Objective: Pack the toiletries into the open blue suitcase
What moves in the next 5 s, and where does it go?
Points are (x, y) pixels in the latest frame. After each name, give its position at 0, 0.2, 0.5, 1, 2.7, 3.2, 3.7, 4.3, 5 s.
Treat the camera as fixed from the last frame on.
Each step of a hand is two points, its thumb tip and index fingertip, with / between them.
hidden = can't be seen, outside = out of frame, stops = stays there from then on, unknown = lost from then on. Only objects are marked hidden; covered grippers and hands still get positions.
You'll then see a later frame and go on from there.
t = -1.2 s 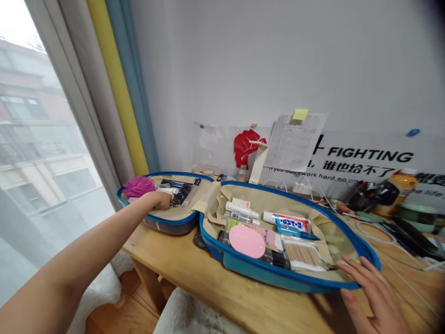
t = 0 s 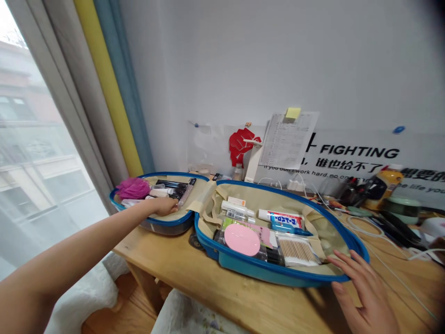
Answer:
left hand: (177, 209)/(174, 209) (189, 191)/(185, 194) (238, 187)/(238, 188) (261, 213)/(265, 214) (254, 196)/(255, 197) (258, 197)/(259, 196) unknown

